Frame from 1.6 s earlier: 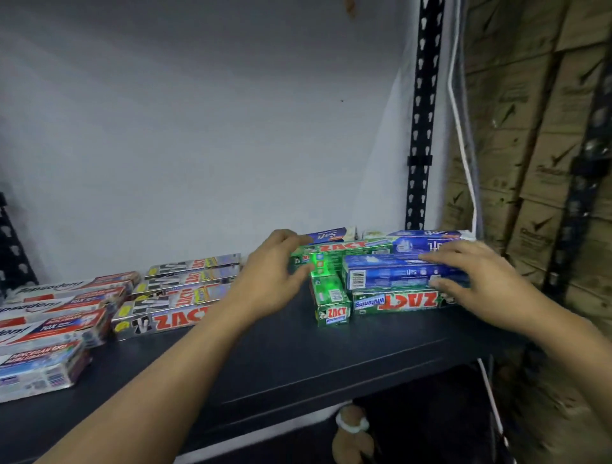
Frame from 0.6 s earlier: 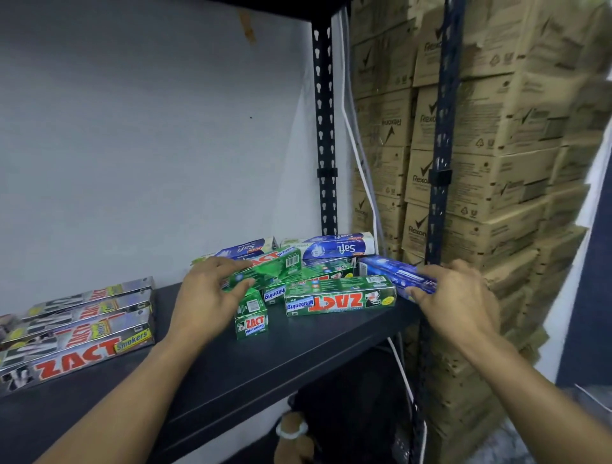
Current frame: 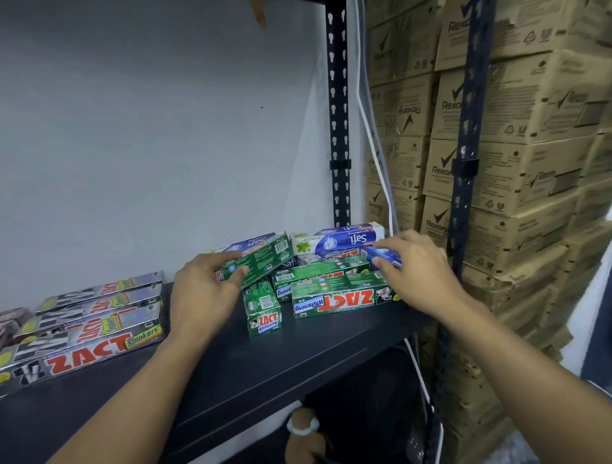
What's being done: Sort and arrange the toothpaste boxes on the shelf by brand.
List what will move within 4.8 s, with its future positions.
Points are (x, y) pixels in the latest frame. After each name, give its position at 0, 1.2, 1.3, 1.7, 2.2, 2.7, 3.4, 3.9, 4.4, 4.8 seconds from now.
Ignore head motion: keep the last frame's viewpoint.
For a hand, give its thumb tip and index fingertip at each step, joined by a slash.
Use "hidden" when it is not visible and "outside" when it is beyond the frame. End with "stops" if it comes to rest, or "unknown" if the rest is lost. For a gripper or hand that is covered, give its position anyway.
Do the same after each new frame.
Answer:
large blue Safi toothpaste box: (387, 258) (388, 278) (388, 278) (388, 278) (388, 278) (388, 278) (388, 278) (388, 278) (388, 278) hidden
silver Zact Smokers toothpaste box: hidden (331, 253) (332, 256) (335, 253) (339, 226) (304, 246) (119, 366) (127, 370) (134, 365) (143, 365)
left hand: (242, 267)/(240, 253) (246, 267)/(240, 252) (246, 266)/(241, 252) (237, 269)/(236, 254) (226, 265)/(233, 258) (251, 253)/(241, 230) outside/(15, 363) (38, 397)/(0, 378) (56, 387)/(19, 373) outside
right hand: (376, 257)/(375, 243) (306, 238)/(299, 235) (314, 251)/(306, 248) (337, 257)/(324, 246) (329, 225)/(316, 214) (292, 240)/(274, 231) (176, 387)/(154, 326) (181, 341)/(181, 315) (172, 355)/(195, 307) (188, 365)/(182, 336)

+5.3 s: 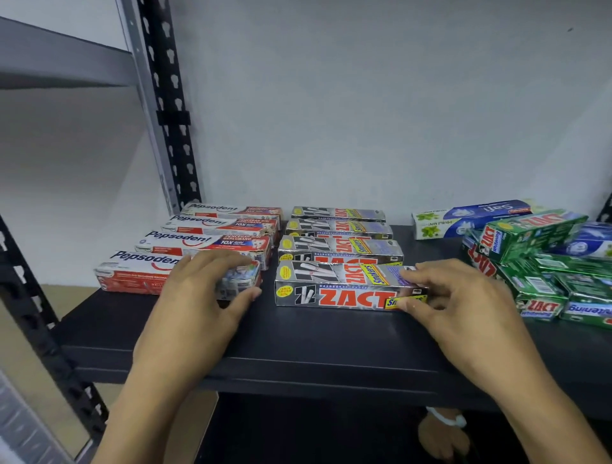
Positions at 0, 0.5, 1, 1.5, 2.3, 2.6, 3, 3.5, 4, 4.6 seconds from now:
green Zact Whitening toothpaste box: (532, 233) (532, 233) (532, 233) (532, 233) (532, 233) (532, 233) (532, 233) (532, 233) (532, 233) (561, 231)
green Zact Whitening toothpaste box: (588, 302) (588, 302) (588, 302) (588, 302) (588, 302) (588, 302) (588, 302) (588, 302) (588, 302) (610, 309)
left hand: (255, 293)/(248, 262) (278, 288)/(274, 271) (277, 287)/(274, 270) (276, 288)/(272, 270) (290, 241)/(292, 227) (289, 243)/(291, 233) (290, 235)/(291, 232) (330, 289)/(322, 264) (422, 301)/(422, 286) (550, 241)/(551, 224)
right hand: (398, 307)/(399, 278) (402, 303)/(406, 274) (400, 298)/(404, 270) (403, 297)/(406, 269) (404, 252)/(399, 243) (401, 256)/(396, 245) (406, 251)/(401, 241) (420, 278)/(416, 269) outside outside

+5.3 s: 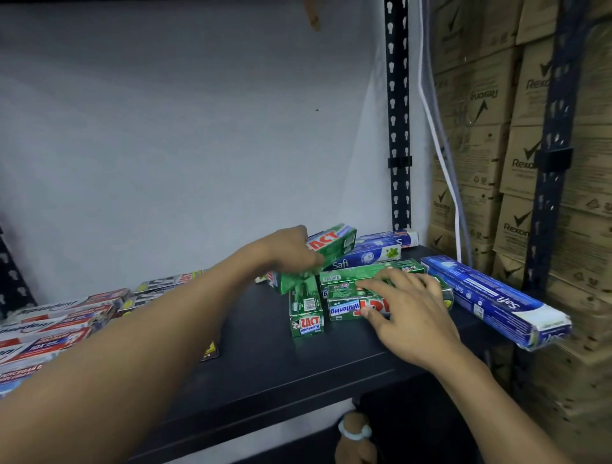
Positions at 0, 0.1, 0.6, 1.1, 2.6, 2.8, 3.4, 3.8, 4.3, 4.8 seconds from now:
green Zact Whitening toothpaste box: (316, 253) (303, 252) (135, 271) (75, 301) (41, 321) stops
green Zact Whitening toothpaste box: (387, 299) (389, 299) (377, 289) (380, 287) (129, 306) (124, 306) stops
green Zact Whitening toothpaste box: (305, 306) (305, 306) (305, 306) (305, 306) (305, 306) (305, 306) (282, 305) (273, 305) (228, 263) (127, 320)
green Zact Whitening toothpaste box: (371, 274) (371, 274) (371, 274) (371, 274) (371, 274) (371, 274) (371, 274) (369, 274) (349, 283) (311, 292)
left hand: (318, 260)/(307, 251) (308, 259)/(297, 242) (136, 274)/(138, 249) (81, 305)/(77, 283) (88, 367)/(86, 365) (85, 365)/(82, 365) (170, 342)/(176, 337) (299, 298)/(269, 277) (236, 265)/(237, 238) (133, 323)/(142, 299)
right hand: (362, 303)/(358, 275) (361, 302)/(357, 274) (340, 293)/(337, 269) (340, 300)/(334, 278) (107, 316)/(78, 301) (128, 304)/(107, 285) (285, 290)/(284, 294) (358, 284)/(353, 259) (340, 287)/(330, 264) (304, 297)/(291, 274)

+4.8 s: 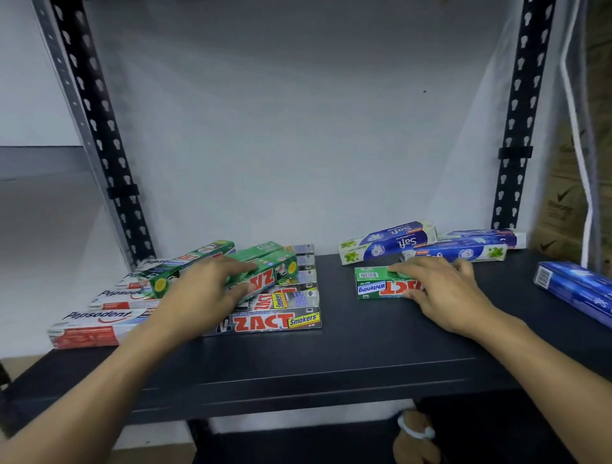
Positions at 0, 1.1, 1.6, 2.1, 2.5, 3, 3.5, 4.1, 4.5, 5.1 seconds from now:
green Zact Whitening toothpaste box: (251, 280) (222, 284) (231, 281) (244, 271) (244, 271) hidden hidden hidden hidden hidden
green Zact Whitening toothpaste box: (409, 281) (232, 250) stops
blue and white Safi toothpaste box: (387, 243) (387, 243) (387, 243) (387, 243) (390, 240) (375, 243) (366, 253) (362, 248) (372, 212) (381, 219)
blue and white Safi toothpaste box: (453, 253) (453, 253) (453, 253) (453, 253) (453, 255) (457, 257) (471, 252) (483, 255) stops
left hand: (251, 284)/(257, 264) (222, 300)/(219, 284) (223, 298)/(222, 285) (283, 296)/(285, 280) (381, 244)/(380, 213) (367, 250)/(365, 230) (360, 255)/(362, 241) (365, 243)/(367, 237) (362, 210)/(374, 209) (368, 191)/(364, 210)
right hand: (403, 285)/(390, 260) (230, 253)/(219, 234) (275, 228)/(274, 217) (436, 229)/(430, 214) (455, 266)/(455, 248) (452, 253)/(450, 238) (463, 249)/(470, 235) (417, 237)/(415, 227) (386, 216)/(395, 206) (398, 229)/(403, 204)

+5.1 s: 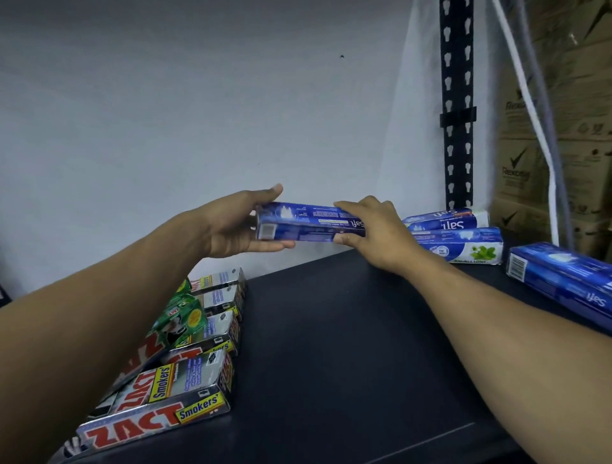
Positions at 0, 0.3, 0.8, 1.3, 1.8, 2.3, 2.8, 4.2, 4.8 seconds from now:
blue and white Safi toothpaste box: (316, 223) (301, 209) (300, 237) (294, 204) (295, 258) (293, 272) (286, 272) (288, 273) (222, 305)
blue and white Safi toothpaste box: (442, 248) (442, 248) (442, 248) (442, 248) (442, 248) (442, 248) (442, 248) (431, 246) (420, 208)
left hand: (285, 193)/(289, 215) (285, 200)/(273, 155) (277, 211)/(264, 205) (298, 198)/(296, 202) (304, 245)/(307, 247) (225, 272)/(248, 265) (252, 277)/(263, 257) (285, 289)/(293, 264) (344, 310)/(333, 274)
right hand: (336, 233)/(338, 200) (323, 218)/(316, 210) (324, 252)/(322, 222) (312, 222)/(310, 216) (324, 260)/(314, 224) (320, 265)/(309, 251) (321, 264)/(308, 253) (382, 248)/(368, 219) (423, 218)/(412, 192)

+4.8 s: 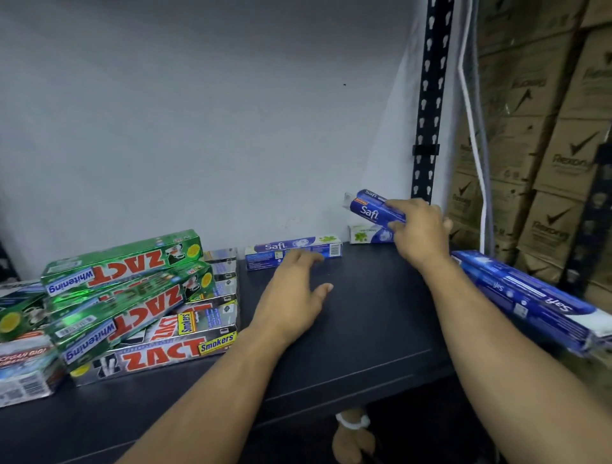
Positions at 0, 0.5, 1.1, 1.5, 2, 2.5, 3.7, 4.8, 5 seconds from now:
blue and white Safi toothpaste box: (293, 253) (293, 253) (293, 253) (293, 253) (293, 253) (293, 253) (293, 253) (296, 230) (295, 226)
blue and white Safi toothpaste box: (392, 214) (352, 254) (311, 251) (300, 262) (301, 275) (292, 268) (301, 266) stops
left hand: (330, 283)/(324, 255) (312, 256)/(318, 214) (292, 236)/(272, 233) (263, 265)/(252, 250) (229, 285)/(241, 278) (244, 239)/(250, 229) (247, 271)/(252, 257) (240, 240)/(246, 231) (248, 248)/(252, 234)
right hand: (394, 222)/(388, 201) (353, 257)/(340, 238) (316, 274)/(315, 241) (321, 272)/(311, 243) (316, 275)/(304, 255) (307, 271)/(301, 245) (340, 264)/(340, 247) (341, 236)/(340, 230) (336, 238)/(333, 233)

